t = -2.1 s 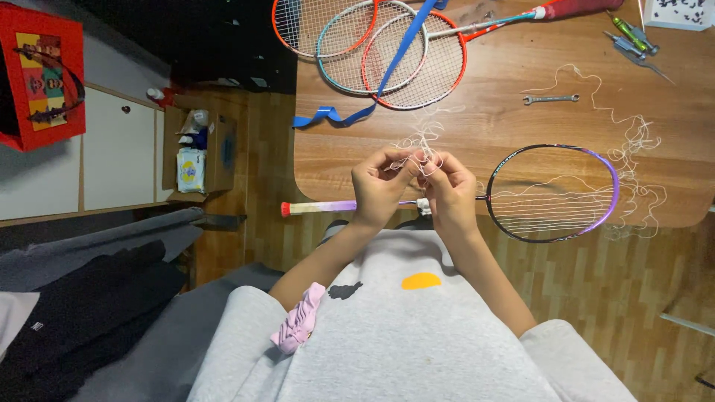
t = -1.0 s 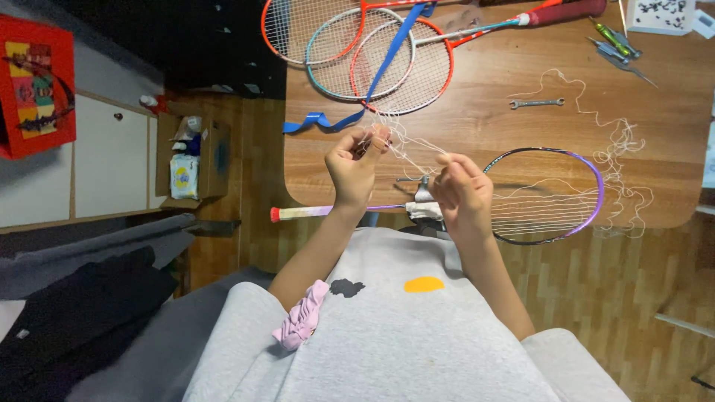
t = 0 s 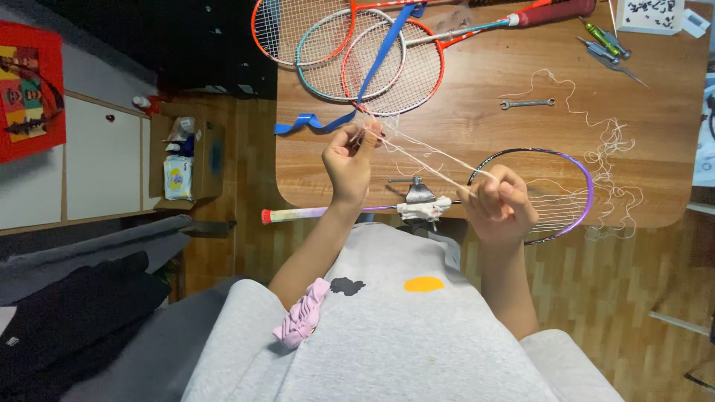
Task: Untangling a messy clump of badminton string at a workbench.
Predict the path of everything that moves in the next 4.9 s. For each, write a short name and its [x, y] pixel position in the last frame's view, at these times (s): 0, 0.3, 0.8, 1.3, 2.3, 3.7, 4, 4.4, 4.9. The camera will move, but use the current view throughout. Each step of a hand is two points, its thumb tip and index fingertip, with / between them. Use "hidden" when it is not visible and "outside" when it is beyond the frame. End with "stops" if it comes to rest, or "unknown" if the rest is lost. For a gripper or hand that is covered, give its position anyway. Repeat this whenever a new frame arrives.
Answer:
tangled white badminton string: [382, 134] [388, 133] [381, 135] [387, 141] [367, 142] [450, 120] [495, 104] [500, 83] [485, 104]
left hand: [373, 129]/[372, 127] [373, 129]/[371, 126] [371, 136]/[368, 134] [361, 128]/[364, 130] [260, 114]/[278, 113] [406, 126]/[406, 147] [441, 94]/[456, 94] [445, 87]/[465, 67] [451, 121]/[460, 93]
right hand: [509, 184]/[490, 187] [500, 171]/[478, 181] [500, 178]/[483, 189] [482, 184]/[471, 196] outside/[672, 128] outside/[511, 33] outside/[547, 15] outside/[703, 55] [506, 136]/[517, 104]

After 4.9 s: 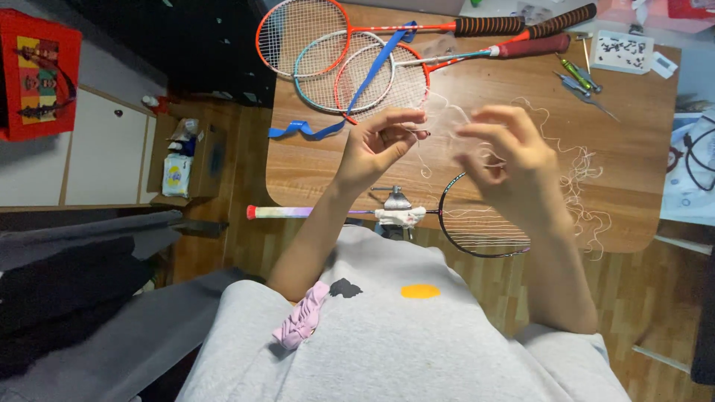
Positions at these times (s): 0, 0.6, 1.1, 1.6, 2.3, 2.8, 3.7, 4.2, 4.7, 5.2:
tangled white badminton string: [438, 127] [423, 130] [417, 137] [421, 140] [424, 143] [430, 148] [432, 148] [425, 131] [423, 129] [430, 127]
left hand: [411, 141]/[419, 116] [417, 161]/[423, 130] [414, 154]/[409, 117] [413, 152]/[412, 121] [416, 158]/[417, 133] [421, 170]/[422, 137] [421, 172]/[424, 129] [432, 165]/[415, 107] [422, 159]/[425, 143] [423, 166]/[434, 162]
right hand: [454, 157]/[462, 129] [426, 147]/[427, 140] [429, 147]/[431, 145] [434, 156]/[430, 161] [442, 155]/[433, 172] [434, 166]/[431, 171] [442, 166]/[452, 168] [443, 167]/[439, 159] [454, 167]/[443, 163] [447, 162]/[446, 162]

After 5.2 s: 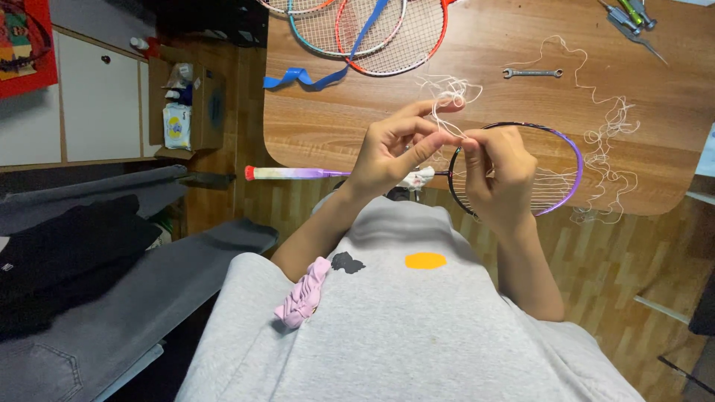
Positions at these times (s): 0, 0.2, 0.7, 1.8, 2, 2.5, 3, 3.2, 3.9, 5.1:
tangled white badminton string: [449, 96] [454, 92] [476, 95] [471, 106] [479, 132] [477, 137] [488, 130] [494, 127] [503, 118] [466, 144]
left hand: [438, 144]/[451, 139] [440, 144]/[457, 135] [437, 154]/[459, 137] [434, 151]/[446, 145] [431, 145]/[437, 137] [428, 128]/[424, 125] [399, 135]/[403, 152] [345, 113]/[372, 148] [321, 98]/[320, 129] [439, 172]/[438, 152]
right hand: [466, 138]/[465, 138] [456, 141]/[456, 142] [448, 147]/[449, 139] [489, 160]/[446, 128] [466, 143]/[439, 121] [455, 139]/[448, 135] [469, 129]/[466, 136] [473, 128]/[470, 136] [493, 116]/[470, 124] [456, 139]/[428, 141]

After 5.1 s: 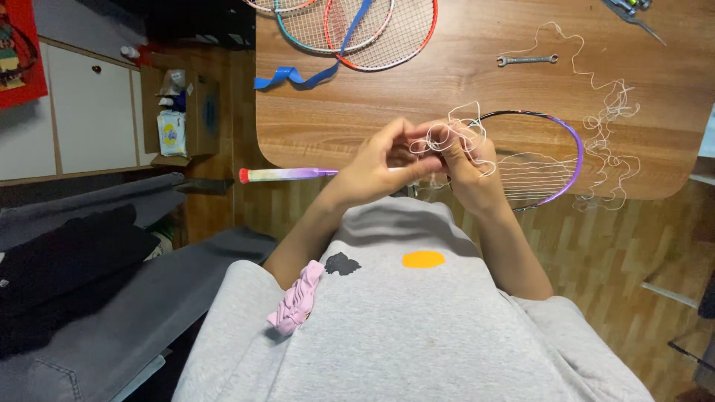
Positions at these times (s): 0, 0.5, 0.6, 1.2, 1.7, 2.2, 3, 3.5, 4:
tangled white badminton string: [456, 136] [451, 128] [451, 126] [441, 124] [445, 129] [439, 125] [435, 128] [440, 125] [444, 127]
left hand: [430, 166]/[430, 146] [427, 148]/[439, 144] [427, 143]/[438, 151] [432, 137]/[439, 143] [444, 153]/[447, 154] [437, 149]/[452, 151] [434, 146]/[436, 144] [438, 145]/[440, 138] [436, 144]/[443, 137]
right hand: [445, 132]/[418, 135] [446, 127]/[418, 123] [446, 127]/[416, 125] [440, 163]/[442, 122] [451, 164]/[452, 143] [456, 149]/[453, 142] [449, 147]/[449, 139] [452, 142]/[459, 139] [450, 143]/[461, 146]

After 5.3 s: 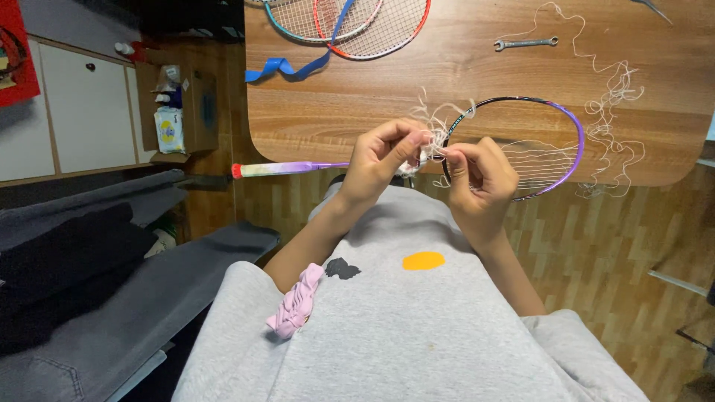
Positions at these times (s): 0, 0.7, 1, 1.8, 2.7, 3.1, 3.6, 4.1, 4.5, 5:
tangled white badminton string: [436, 134] [441, 130] [440, 128] [426, 145] [424, 135] [425, 136] [421, 139] [419, 145] stops
left hand: [414, 139]/[425, 140] [420, 135]/[429, 134] [428, 137]/[432, 126] [417, 136]/[422, 127] [412, 132]/[416, 123] [413, 131]/[419, 124] [411, 130]/[416, 122] [417, 135]/[422, 128] [416, 137]/[427, 135] [406, 135]/[420, 127]
right hand: [448, 149]/[448, 152] [452, 152]/[455, 155] [448, 153]/[448, 151] [441, 143]/[443, 136] [430, 145]/[429, 136] [439, 137]/[438, 133] [448, 128]/[432, 128] [435, 141]/[426, 149] [428, 153]/[422, 152] [430, 145]/[426, 150]

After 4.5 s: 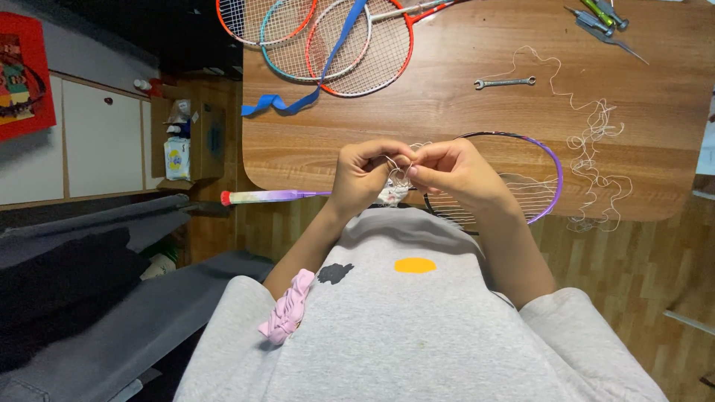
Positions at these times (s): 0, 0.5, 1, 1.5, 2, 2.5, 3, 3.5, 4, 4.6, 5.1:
tangled white badminton string: [400, 168] [401, 167] [416, 158] [409, 154] [394, 146] [402, 143] [414, 138] [413, 137] [490, 115] [406, 79] [252, 37]
left hand: [400, 158]/[410, 156] [390, 156]/[402, 148] [379, 138]/[383, 135] [360, 132]/[366, 128] [336, 130]/[338, 123] [327, 125]/[330, 123] [337, 118]/[339, 115] [345, 119]/[350, 118] [460, 170]/[455, 103] [417, 76]/[439, 79] [279, 33]/[302, 24]
right hand: [411, 172]/[406, 171] [415, 166]/[411, 170] [468, 144]/[464, 144] [439, 144]/[429, 144] [486, 129]/[482, 132] [533, 140]/[540, 132] [547, 139]/[569, 131] [572, 134]/[598, 121] [579, 79]/[599, 69] [455, 30]/outside [427, 132]/[419, 148]

